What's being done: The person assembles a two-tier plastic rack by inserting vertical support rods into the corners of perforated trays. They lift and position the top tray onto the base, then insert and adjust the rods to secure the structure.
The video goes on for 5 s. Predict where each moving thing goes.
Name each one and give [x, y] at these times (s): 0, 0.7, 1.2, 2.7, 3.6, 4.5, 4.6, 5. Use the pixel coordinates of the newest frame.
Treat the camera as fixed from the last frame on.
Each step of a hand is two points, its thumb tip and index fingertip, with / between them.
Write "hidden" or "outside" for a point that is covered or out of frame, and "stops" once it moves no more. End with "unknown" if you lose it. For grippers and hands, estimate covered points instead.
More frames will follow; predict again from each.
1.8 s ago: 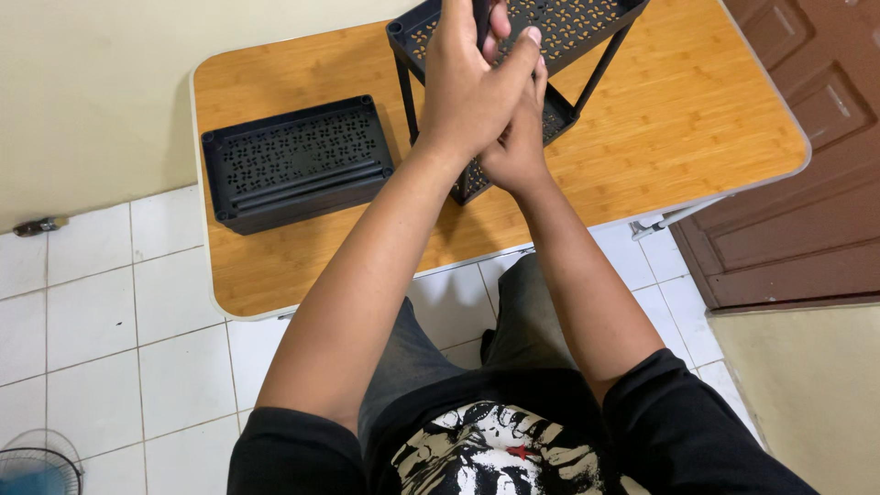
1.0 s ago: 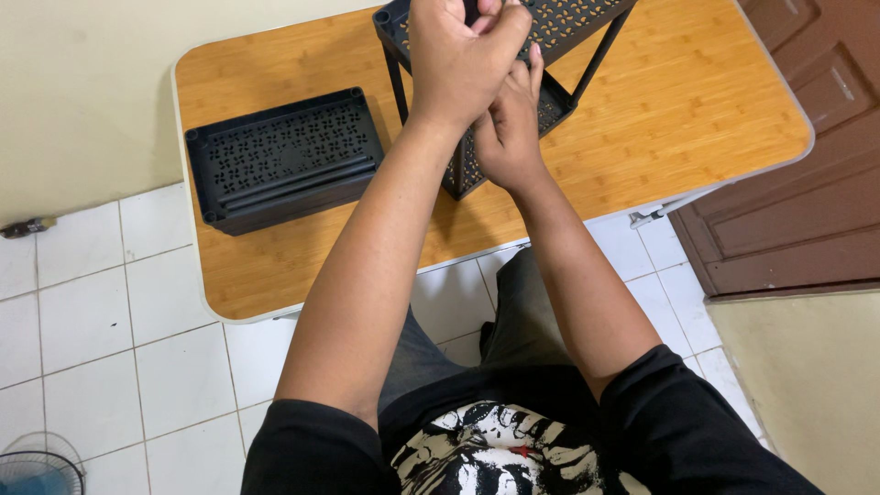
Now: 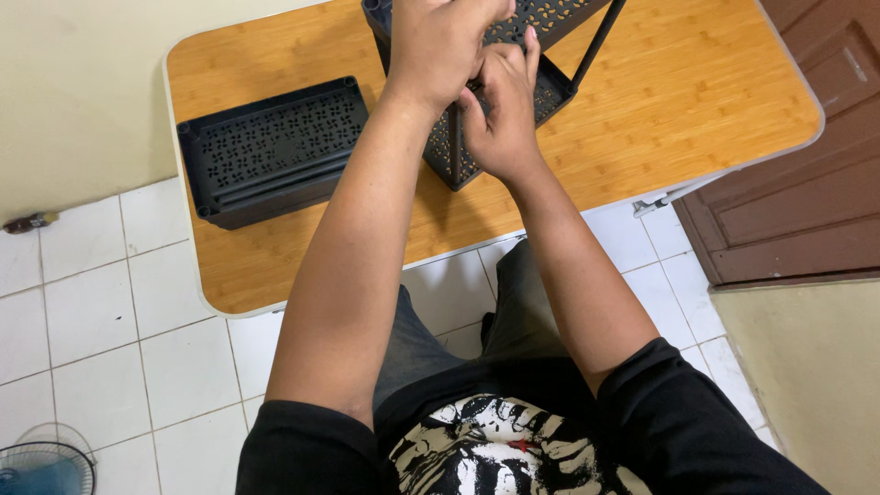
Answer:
black two-tier plastic rack: [533, 34] [543, 31] [540, 22] [540, 20] [537, 18] [538, 18] [536, 9] [544, 12]
left hand: outside/[497, 18] [521, 12]/outside outside/[478, 11] [525, 3]/outside [511, 5]/[469, 17] [521, 19]/outside [536, 22]/outside outside/[490, 16]
right hand: [458, 91]/[466, 77] [440, 83]/[459, 35] [460, 91]/[461, 43] [454, 98]/[468, 36] [437, 119]/[452, 64] [460, 89]/[463, 41] [457, 94]/[468, 52] [456, 103]/[465, 40]

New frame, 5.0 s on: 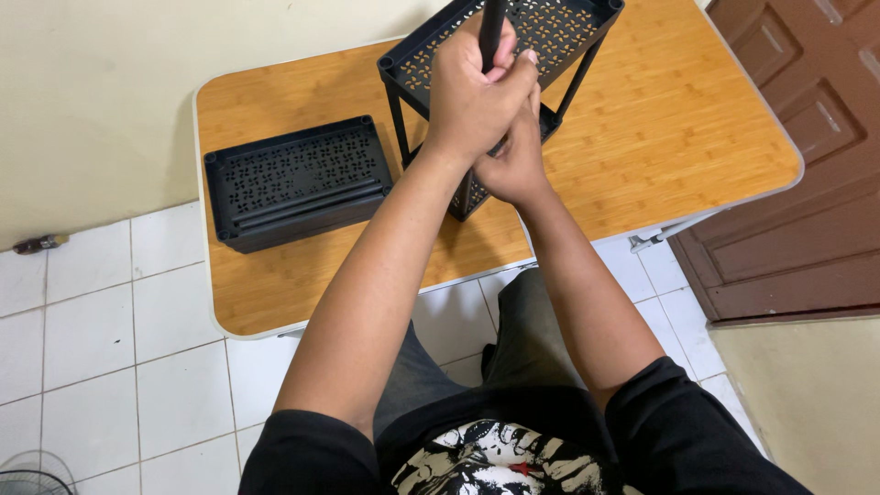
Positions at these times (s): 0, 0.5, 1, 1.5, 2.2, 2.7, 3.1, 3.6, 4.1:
black two-tier plastic rack: [543, 66] [541, 65] [538, 63] [540, 59] [529, 41] [530, 50] [526, 57] [521, 64] [505, 62]
left hand: [529, 55]/[499, 68] [518, 66]/[482, 77] [515, 64]/[480, 75] [530, 65]/[494, 78] [538, 45]/[502, 57] [526, 59]/[485, 80] [515, 72]/[483, 79] [514, 62]/[485, 79] [496, 69]/[483, 71]
right hand: [465, 140]/[474, 87] [461, 142]/[467, 106] [469, 132]/[465, 115] [474, 136]/[464, 114] [472, 129]/[468, 116] [470, 137]/[467, 115] [463, 143]/[476, 121] [467, 152]/[476, 103] [463, 146]/[481, 90]

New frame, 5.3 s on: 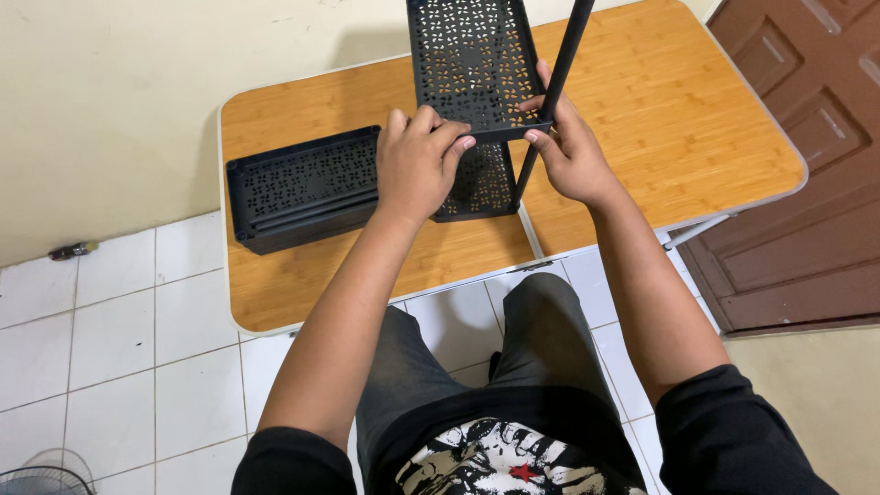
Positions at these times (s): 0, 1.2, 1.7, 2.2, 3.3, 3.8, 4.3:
left hand: [473, 141]/[466, 132] [477, 161]/[471, 126] [453, 161]/[412, 107] [423, 175]/[373, 125] [332, 216]/[282, 184] [307, 221]/[267, 196] [281, 224]/[269, 207]
right hand: [529, 134]/[540, 68] [537, 128]/[550, 78] [525, 160]/[560, 92] [518, 187]/[574, 108] [402, 246]/[412, 173] [364, 236]/[364, 166] [357, 203]/[344, 185]

